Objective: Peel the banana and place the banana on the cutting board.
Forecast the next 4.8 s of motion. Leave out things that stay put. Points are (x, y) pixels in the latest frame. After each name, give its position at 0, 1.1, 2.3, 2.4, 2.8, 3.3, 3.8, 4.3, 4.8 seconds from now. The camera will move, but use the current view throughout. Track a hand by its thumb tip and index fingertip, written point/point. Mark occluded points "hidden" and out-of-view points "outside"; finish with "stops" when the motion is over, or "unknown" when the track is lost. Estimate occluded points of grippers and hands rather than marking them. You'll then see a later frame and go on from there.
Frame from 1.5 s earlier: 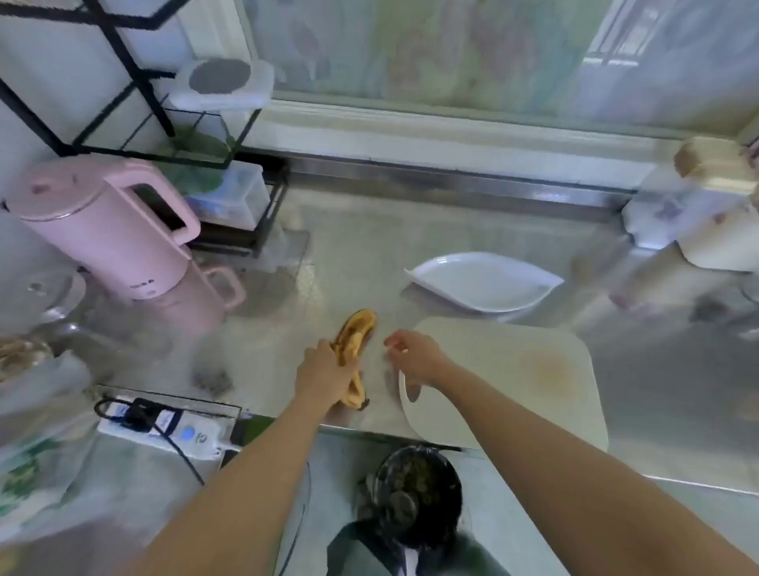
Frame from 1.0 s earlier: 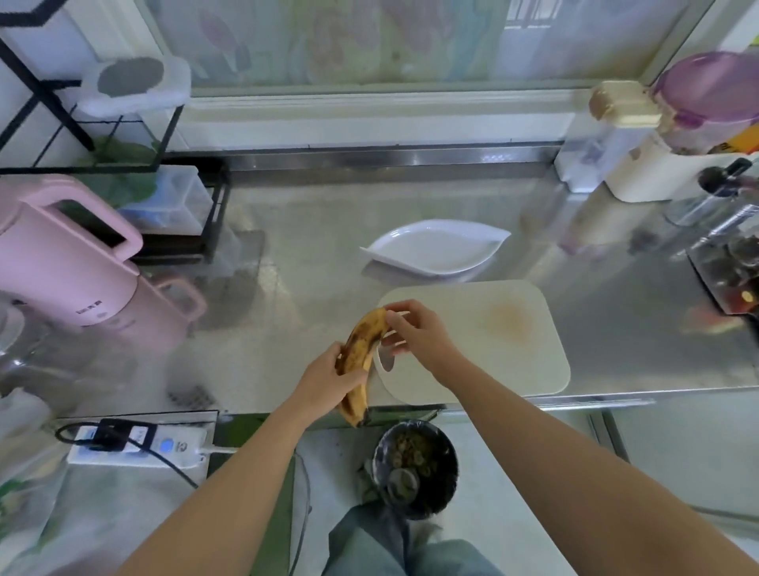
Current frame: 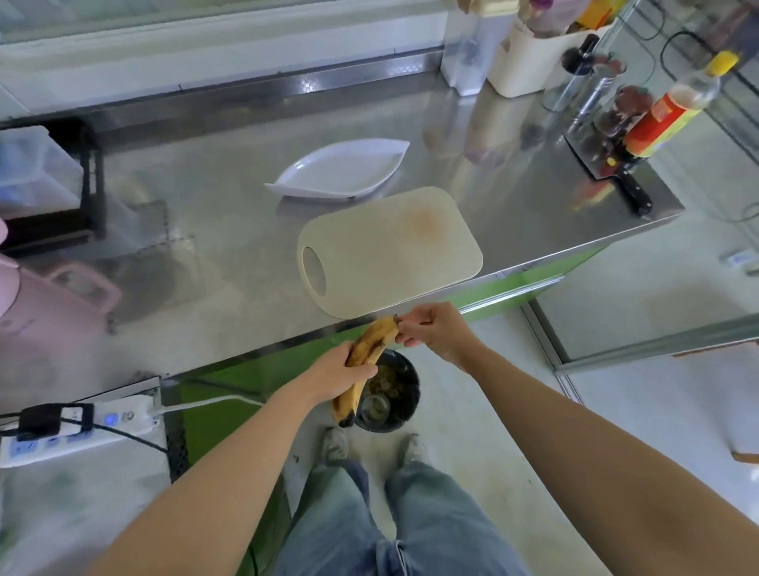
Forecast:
banana: (362, 362) (388, 390) (377, 365) (375, 362) (366, 348) (374, 354) (396, 360) (377, 329) (396, 343)
banana peel: hidden hidden (403, 353) (404, 357) (406, 369) (395, 385) (401, 402) (414, 353) (404, 392)
left hand: (378, 366)/(371, 352) (404, 398)/(398, 381) (387, 367)/(388, 348) (383, 364)/(384, 346) (374, 348)/(369, 335) (383, 356)/(382, 335) (400, 363)/(408, 341) (386, 335)/(383, 311) (400, 351)/(405, 330)
right hand: (402, 329)/(398, 331) (427, 352)/(432, 357) (426, 353)/(423, 356) (431, 359)/(430, 364) (443, 383)/(443, 391) (424, 329)/(419, 325) (409, 309)/(408, 315) (455, 373)/(462, 377) (425, 312)/(419, 303)

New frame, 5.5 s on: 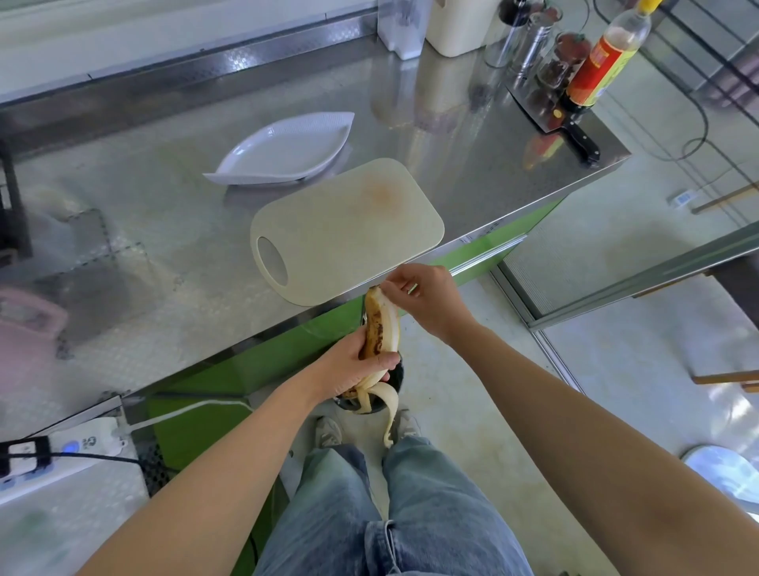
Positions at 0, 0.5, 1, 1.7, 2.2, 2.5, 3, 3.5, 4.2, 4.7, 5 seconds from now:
banana: (382, 333) (374, 316) (367, 305) (379, 327) (380, 333) (376, 330) (353, 312) (352, 312) (370, 322) (345, 311) (340, 302)
banana peel: (378, 395) (377, 371) (382, 358) (368, 391) (363, 395) (374, 387) (381, 350) (381, 358) (375, 380) (377, 353) (375, 344)
left hand: (400, 356)/(396, 344) (385, 333)/(381, 315) (375, 319)/(375, 300) (398, 342)/(389, 317) (397, 353)/(392, 327) (397, 346)/(385, 327) (376, 319)/(367, 297) (355, 308)/(347, 299) (390, 318)/(377, 307) (350, 295)/(350, 300) (343, 290)/(343, 290)
right hand: (386, 282)/(388, 292) (416, 294)/(409, 301) (449, 358)/(446, 368) (389, 285)/(396, 302) (392, 291)/(398, 304) (396, 289)/(396, 307) (424, 332)/(426, 336) (446, 365)/(444, 373) (388, 279)/(389, 292) (402, 307)/(397, 318) (427, 319)/(417, 326)

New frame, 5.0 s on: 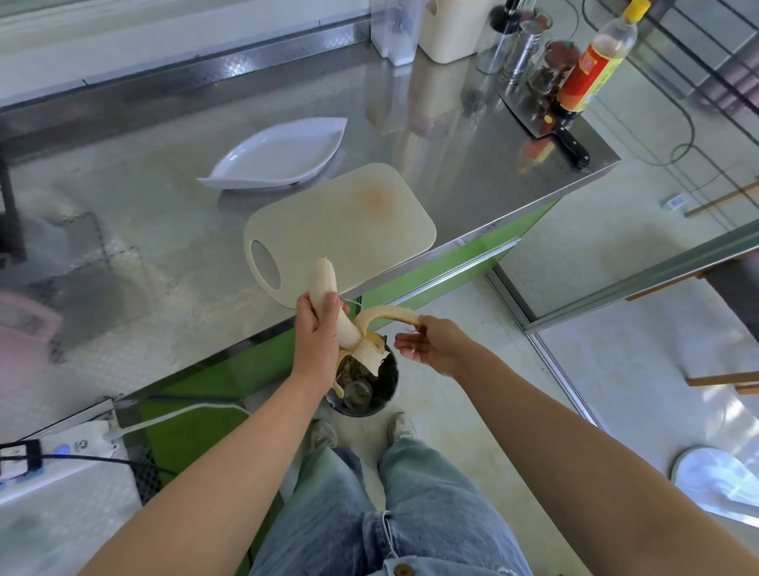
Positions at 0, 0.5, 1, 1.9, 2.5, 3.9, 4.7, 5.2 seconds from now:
banana: (331, 305) (341, 303) (347, 308) (339, 321) (304, 316) (330, 321) (307, 328) (312, 325)
banana peel: (366, 347) (372, 344) (380, 337) (374, 350) (352, 338) (367, 355) (357, 353) (366, 358)
left hand: (335, 293)/(334, 293) (348, 290)/(344, 288) (369, 309)/(346, 304) (355, 323)/(339, 308) (320, 316)/(298, 305) (352, 327)/(328, 314) (322, 319)/(298, 312) (323, 314)/(305, 310)
right hand: (418, 322)/(408, 329) (361, 320)/(388, 342) (390, 313)/(405, 335) (399, 315)/(397, 324) (396, 327)/(397, 340) (368, 331)/(369, 335) (354, 349)/(361, 325) (367, 349)/(369, 348)

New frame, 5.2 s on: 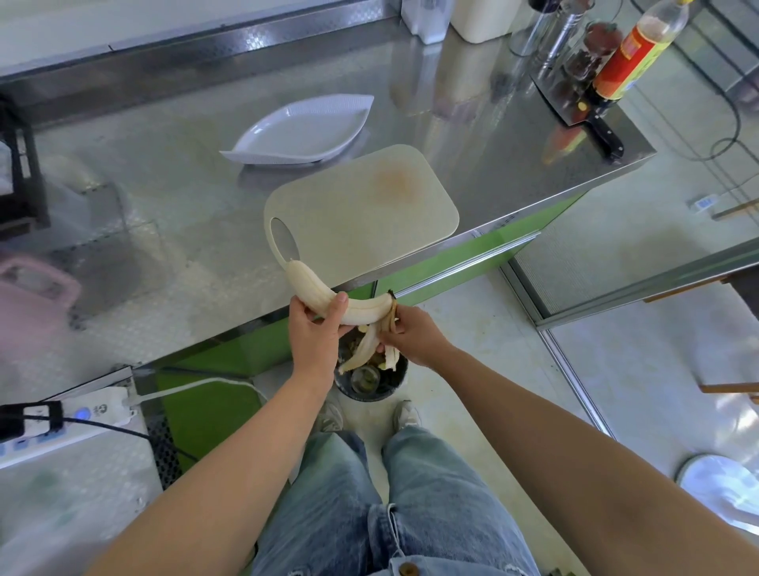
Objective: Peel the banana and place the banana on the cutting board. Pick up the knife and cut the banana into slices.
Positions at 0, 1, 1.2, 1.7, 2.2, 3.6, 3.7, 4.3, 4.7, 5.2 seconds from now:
banana: (331, 305) (335, 308) (334, 307) (325, 309) (333, 324) (359, 214) stops
left hand: (343, 294)/(324, 290) (336, 295)/(331, 290) (336, 293)/(331, 288) (326, 296)/(322, 291) (340, 313)/(332, 302) (368, 202)/(355, 193) (373, 199)/(362, 190) (447, 177)/(438, 169) (520, 164)/(511, 150) (515, 153)/(509, 145)
right hand: (384, 333)/(385, 332) (388, 311)/(385, 318) (390, 309)/(388, 316) (392, 307)/(387, 317) (408, 316)/(393, 309) (409, 213)/(397, 210) (414, 212)/(400, 210) (480, 173)/(466, 171) (555, 149)/(543, 150) (581, 149)/(588, 134)

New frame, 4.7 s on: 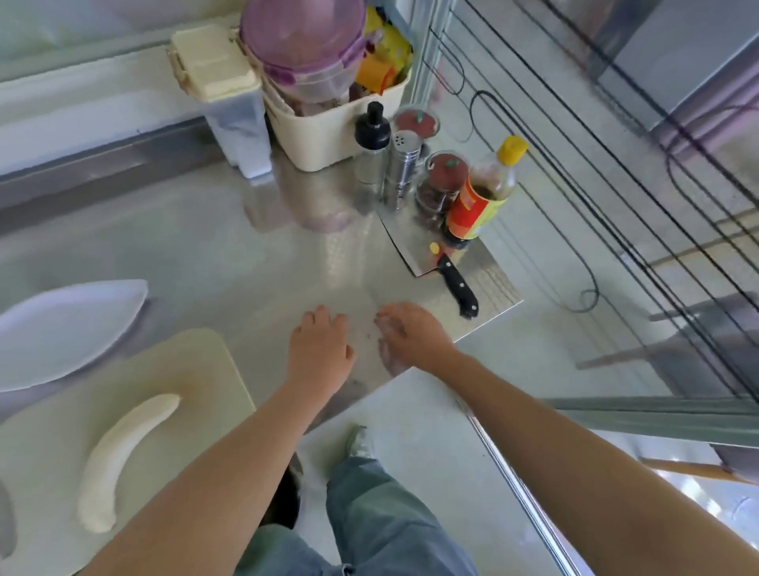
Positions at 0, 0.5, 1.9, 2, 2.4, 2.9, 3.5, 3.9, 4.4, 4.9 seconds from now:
banana: (113, 451) (113, 451) (135, 447) (138, 442) (145, 439) stops
black-handled cleaver: (433, 258) (424, 271) (181, 412) (181, 411) (159, 416) (156, 420) (157, 413) (161, 409) (150, 410) (147, 409)
left hand: (348, 343)/(340, 320) (343, 328)/(339, 313) (109, 478)/(111, 433) (117, 474)/(117, 431) (120, 463)/(133, 436) stops
right hand: (388, 324)/(381, 317) (432, 306)/(443, 282) (197, 440)/(196, 428) (194, 434)/(199, 425) (168, 433)/(176, 435) (167, 439)/(170, 439) (165, 436)/(176, 434) (167, 437)/(179, 431) (161, 436)/(171, 435) (155, 433)/(159, 439)

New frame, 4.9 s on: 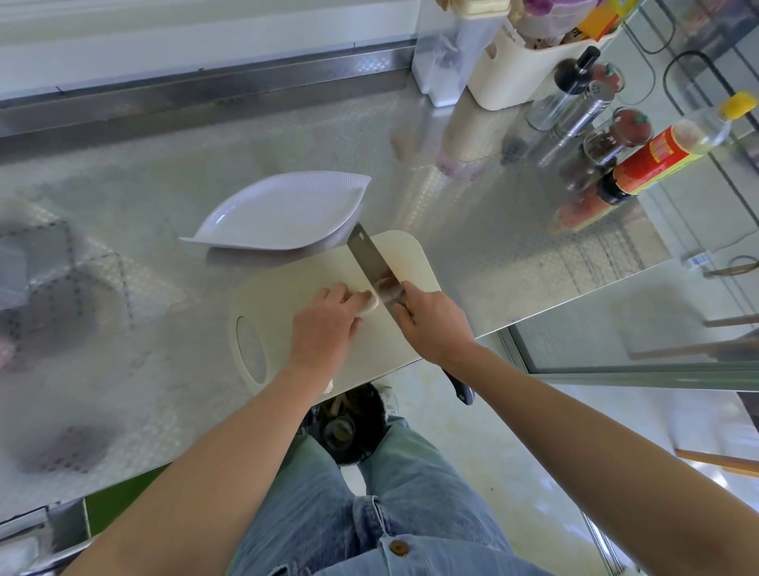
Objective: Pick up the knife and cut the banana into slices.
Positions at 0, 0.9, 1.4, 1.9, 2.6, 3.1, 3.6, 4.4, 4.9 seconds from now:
black-handled cleaver: (385, 283) (384, 281) (376, 287) (380, 284) (382, 283) (374, 285) (379, 282) (375, 285) (369, 288)

